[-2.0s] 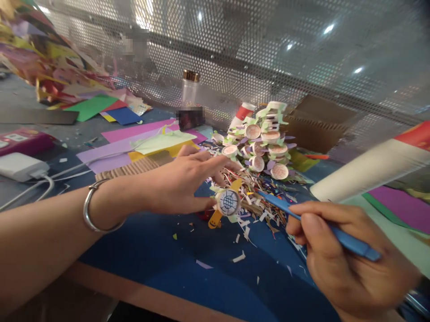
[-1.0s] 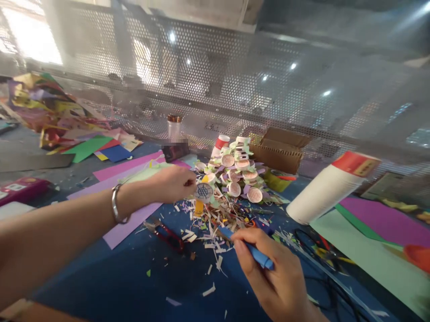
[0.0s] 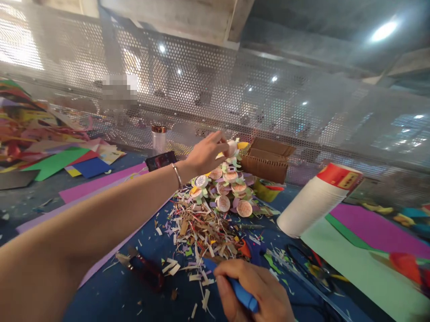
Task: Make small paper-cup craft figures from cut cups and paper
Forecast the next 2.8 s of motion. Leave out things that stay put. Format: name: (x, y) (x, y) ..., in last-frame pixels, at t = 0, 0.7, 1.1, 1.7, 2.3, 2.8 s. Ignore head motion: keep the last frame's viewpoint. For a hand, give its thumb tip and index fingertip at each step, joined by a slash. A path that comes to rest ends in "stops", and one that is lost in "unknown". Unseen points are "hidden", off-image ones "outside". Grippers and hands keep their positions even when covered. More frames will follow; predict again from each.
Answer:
blue marker pen: (234, 277) (236, 271) (214, 303) (208, 306) (208, 318) hidden
paper-cup turtle with green legs and yellow strip: (232, 148) (172, 294) (176, 298) (180, 303) stops
left hand: (225, 155)/(226, 158) (159, 306)/(170, 293) outside/(177, 279) outside/(180, 285) outside/(178, 284) outside/(174, 288)

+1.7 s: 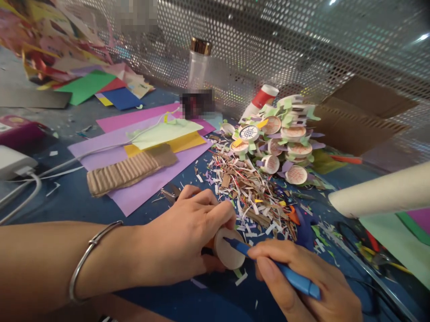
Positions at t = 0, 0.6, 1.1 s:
blue marker pen: (274, 268) (276, 280) hidden
right hand: (264, 259)/(255, 259) (266, 267)/(256, 272) unknown

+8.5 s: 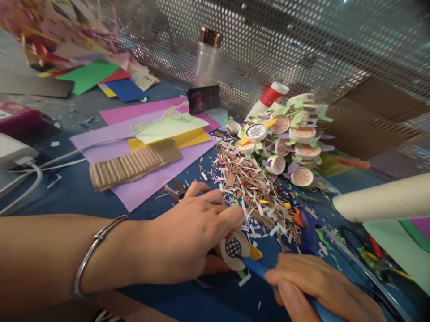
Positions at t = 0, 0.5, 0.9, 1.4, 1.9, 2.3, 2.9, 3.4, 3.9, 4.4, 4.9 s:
blue marker pen: hidden hidden hidden (283, 273) (285, 285) (281, 265) (284, 271) (294, 279) (272, 254) (296, 247) (288, 282)

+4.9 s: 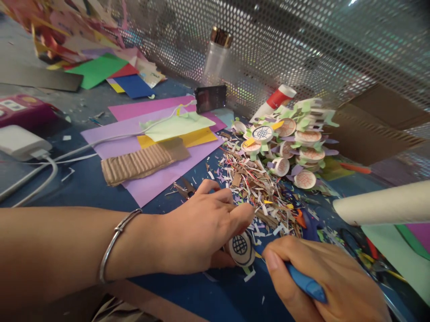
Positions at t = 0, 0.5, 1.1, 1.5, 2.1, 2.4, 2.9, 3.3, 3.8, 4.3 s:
blue marker pen: (297, 277) (296, 263) (298, 262) (293, 260) (295, 257) (304, 258) (306, 266) (308, 267) (313, 277) (310, 281)
right hand: (271, 251)/(270, 274) (280, 244)/(270, 267) (279, 246)/(265, 257) (278, 245)/(265, 256) (282, 243)/(269, 251) (290, 241)/(276, 250) (292, 253)/(276, 255) (293, 249)/(280, 262) (296, 256)/(283, 272) (292, 261)/(282, 279)

